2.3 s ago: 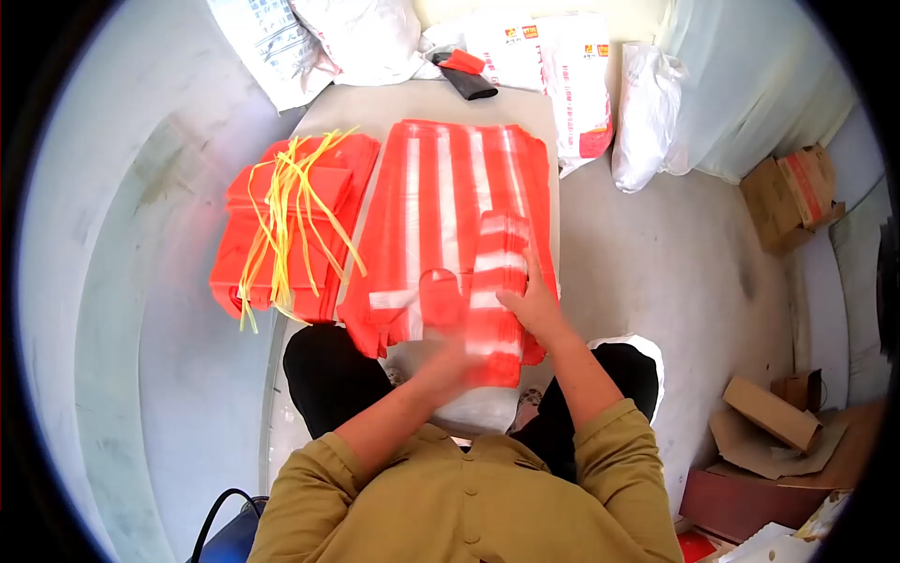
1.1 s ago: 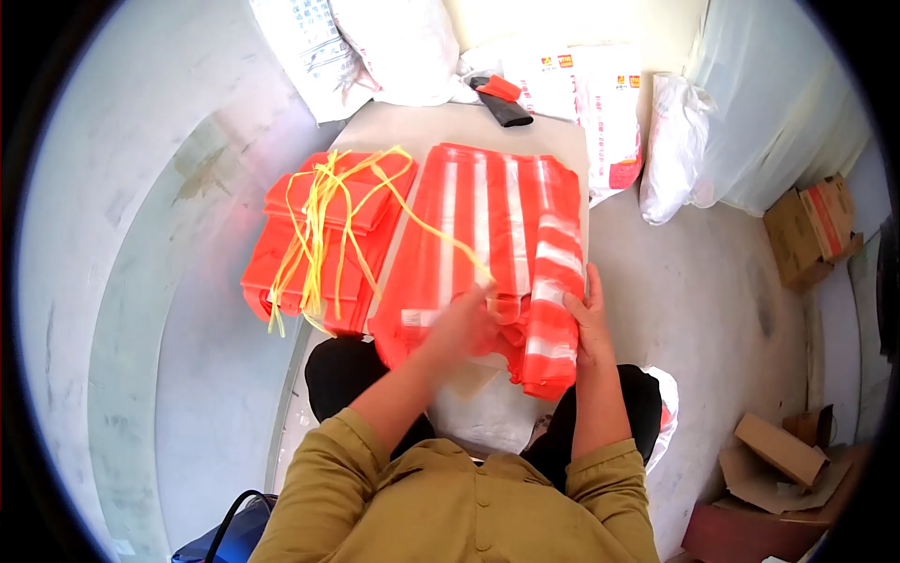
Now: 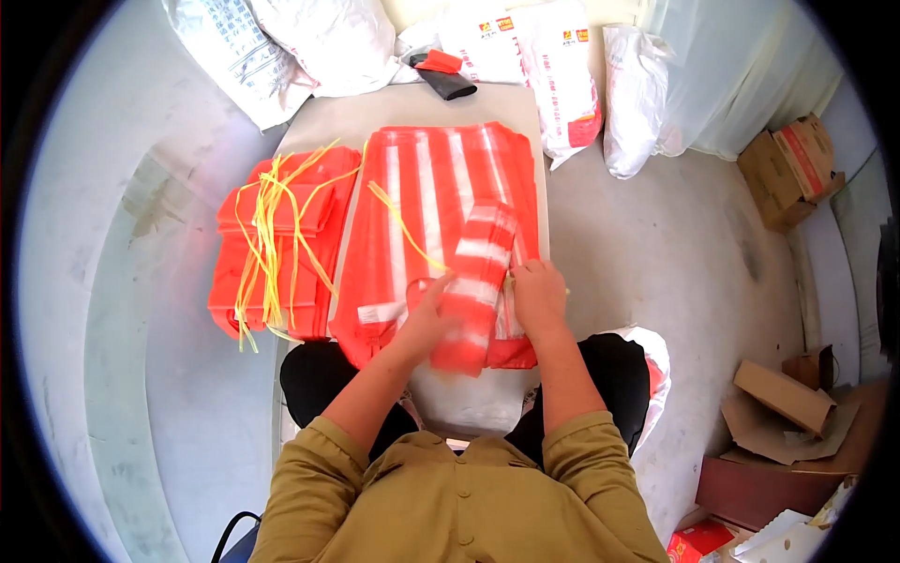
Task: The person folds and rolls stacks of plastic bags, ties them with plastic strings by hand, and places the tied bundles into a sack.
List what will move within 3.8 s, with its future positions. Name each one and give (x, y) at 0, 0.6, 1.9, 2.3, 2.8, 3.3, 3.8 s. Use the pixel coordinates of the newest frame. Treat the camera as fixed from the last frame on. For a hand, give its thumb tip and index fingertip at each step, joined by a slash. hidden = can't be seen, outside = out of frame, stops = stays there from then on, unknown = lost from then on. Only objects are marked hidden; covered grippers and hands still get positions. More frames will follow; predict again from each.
rolled bundle of red-and-white striped bags: (474, 289) (490, 285) (501, 282) stops
yellow plastic string: (429, 259) (533, 282) (475, 243) (470, 263) (472, 250) (482, 264) (480, 266)
left hand: (461, 322)/(454, 277) (479, 319)/(479, 280) (453, 279)/(460, 272) (468, 271)/(471, 269) (468, 253)/(469, 256) (476, 255)/(479, 262) (443, 258)/(442, 262)
right hand: (518, 279)/(517, 272) (575, 282)/(571, 281) (496, 260)/(486, 253) (478, 269)/(476, 267) (492, 265)/(489, 246) (491, 269)/(489, 266) (520, 263)/(527, 272)

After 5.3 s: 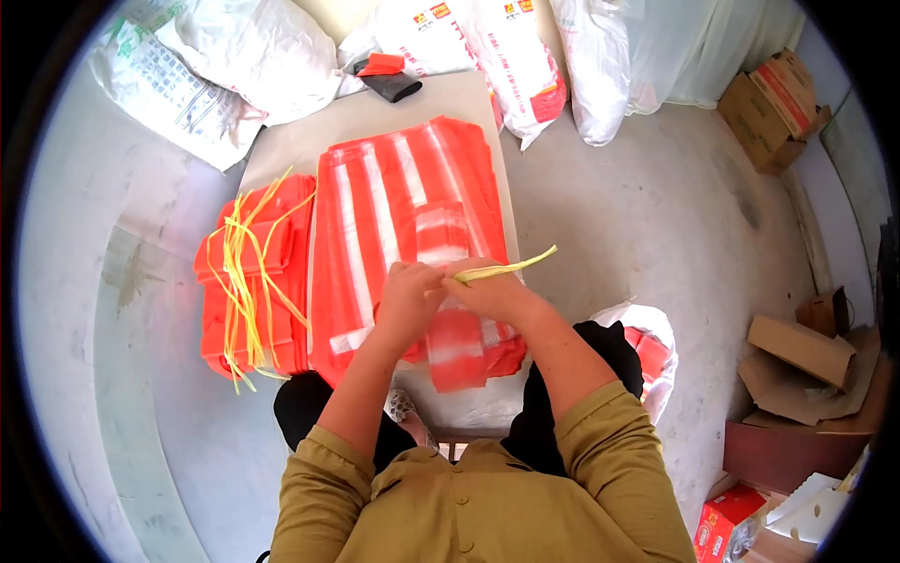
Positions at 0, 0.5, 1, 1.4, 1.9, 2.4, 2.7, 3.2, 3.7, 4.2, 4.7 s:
rolled bundle of red-and-white striped bags: (450, 303) (450, 303) (450, 303) (450, 303) (450, 303) (420, 302) (421, 324) (418, 316) (448, 307) (453, 315) (470, 317)
yellow plastic string: (471, 274) (439, 269) (439, 282) (440, 280) (446, 290) (412, 297) (416, 314) (416, 308) (442, 299) (443, 304) (450, 308)
left hand: (442, 288)/(445, 276) (440, 276)/(442, 284) (438, 288)/(439, 291) (441, 280)/(440, 291) (424, 280)/(417, 271) (415, 314)/(423, 304) (403, 335)/(430, 323) (440, 355)/(436, 334) (453, 373)/(440, 343) (456, 378)/(451, 350) (473, 390)/(465, 358)
right hand: (445, 281)/(448, 283) (450, 282)/(440, 275) (452, 282)/(444, 277) (451, 289)/(443, 285) (466, 294)/(458, 286) (445, 284)/(437, 256) (437, 307)/(434, 259) (421, 318)/(417, 256) (444, 289)/(446, 239) (448, 292)/(469, 240) (460, 299)/(502, 223)

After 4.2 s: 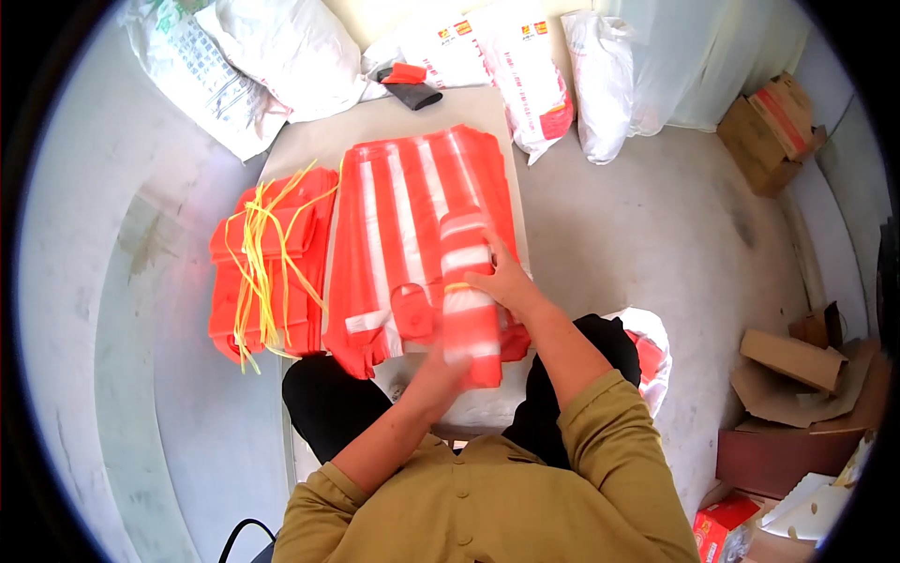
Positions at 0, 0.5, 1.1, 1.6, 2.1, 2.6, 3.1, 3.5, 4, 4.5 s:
rolled bundle of red-and-white striped bags: (470, 296) (487, 296) (692, 366) (642, 378) (614, 375) stops
yellow plastic string: (460, 287) (467, 284) (688, 357) (628, 381) (604, 380) stops
left hand: (469, 356)/(464, 332) (484, 367)/(477, 338) (494, 388)/(499, 375) (428, 391)/(429, 388) (431, 398)/(430, 394) (432, 400)/(432, 397) (431, 402)/(433, 399) (432, 403)/(435, 402) (433, 406)/(436, 407) (433, 410)/(434, 409)
right hand: (465, 277)/(484, 234) (478, 278)/(517, 216) (689, 361)/(716, 335) (628, 391)/(659, 372) (602, 382)/(626, 370) (585, 407)/(604, 387) (588, 416)/(591, 398) (590, 415)/(594, 399) (605, 366)/(612, 344) (620, 371)/(636, 355)

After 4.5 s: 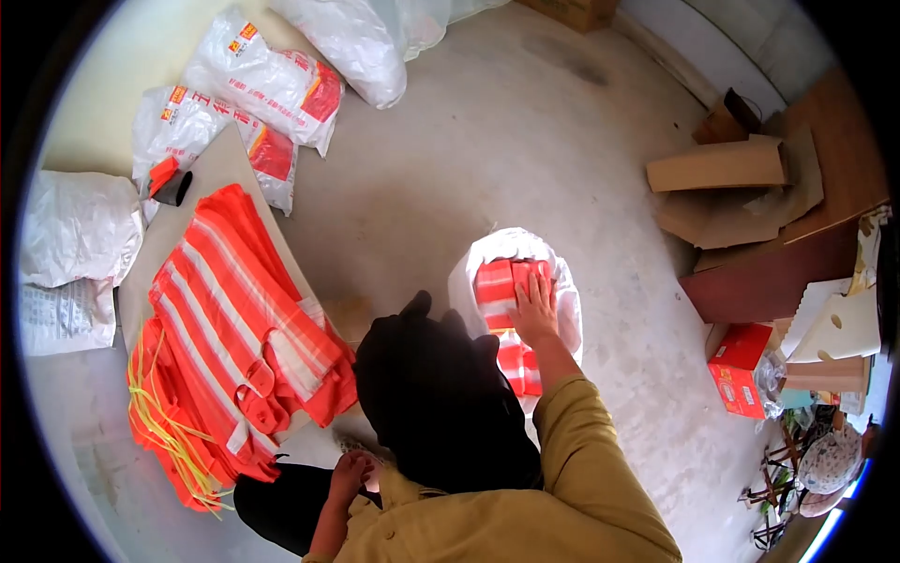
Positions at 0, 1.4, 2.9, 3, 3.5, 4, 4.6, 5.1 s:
left hand: (360, 458)/(363, 454) (368, 446)/(366, 436) (379, 449)/(377, 440) (378, 447)/(375, 439) (378, 445)/(377, 439) (380, 446)/(377, 438) (336, 453)/(335, 447) (265, 394)/(243, 375)
right hand: (511, 308)/(521, 280) (465, 317)/(459, 303) (351, 379)/(357, 372) (354, 381)/(359, 374) (348, 380)/(359, 374) (344, 385)/(346, 377) (337, 385)/(339, 375) (335, 383)/(339, 377)

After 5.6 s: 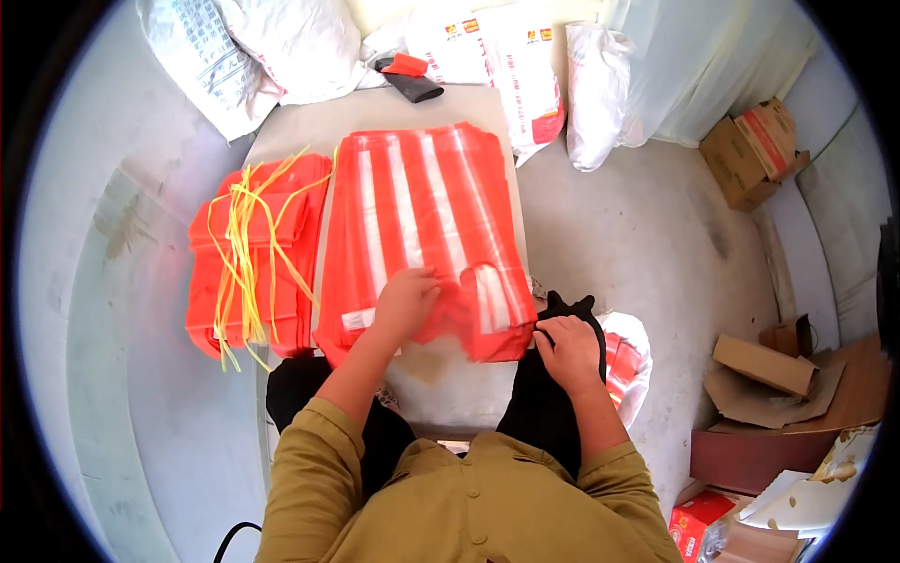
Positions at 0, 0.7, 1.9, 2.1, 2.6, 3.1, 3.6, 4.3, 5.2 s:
thin stack of red-and-white striped bags: (423, 225) (419, 215) (416, 218) (414, 218) (413, 218) (413, 240) (412, 241) (414, 236) (413, 231)
left hand: (434, 291)/(435, 279) (435, 269)/(435, 265) (362, 277)/(355, 259) (363, 278)/(367, 265) (344, 270)/(374, 289) (349, 325)/(348, 304) (350, 302)/(348, 274) (394, 268)/(394, 253) (398, 294)/(407, 278)
right hand: (539, 334)/(541, 329) (459, 278)/(462, 254) (452, 244)/(448, 246) (450, 245)/(448, 247) (450, 250)/(446, 252) (425, 312)/(421, 304) (425, 318)/(417, 310) (426, 319)/(418, 308) (423, 290)/(422, 281)

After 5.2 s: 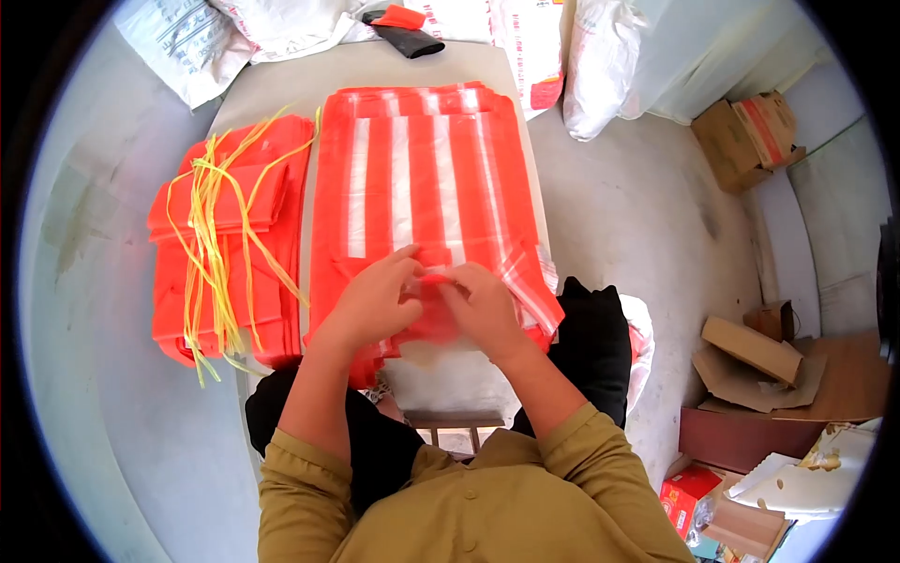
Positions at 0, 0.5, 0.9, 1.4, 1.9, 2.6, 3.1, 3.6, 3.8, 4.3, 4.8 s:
left hand: (412, 294)/(420, 272) (417, 292)/(421, 281) (416, 290)/(424, 278) (408, 295)/(418, 284) (410, 304)/(425, 293) (412, 306)/(413, 303) (418, 294)/(417, 290) (418, 268)/(410, 268) (417, 266)/(411, 255) (411, 275)/(419, 252) (389, 273)/(397, 251)
right hand: (444, 288)/(442, 277) (527, 253)/(544, 223) (519, 284)/(529, 241) (517, 331)/(513, 299) (469, 267)/(468, 265) (447, 260)/(435, 242) (454, 246)/(447, 226) (448, 284)/(438, 272) (446, 285)/(433, 268) (446, 275)/(434, 255) (461, 268)/(446, 253)

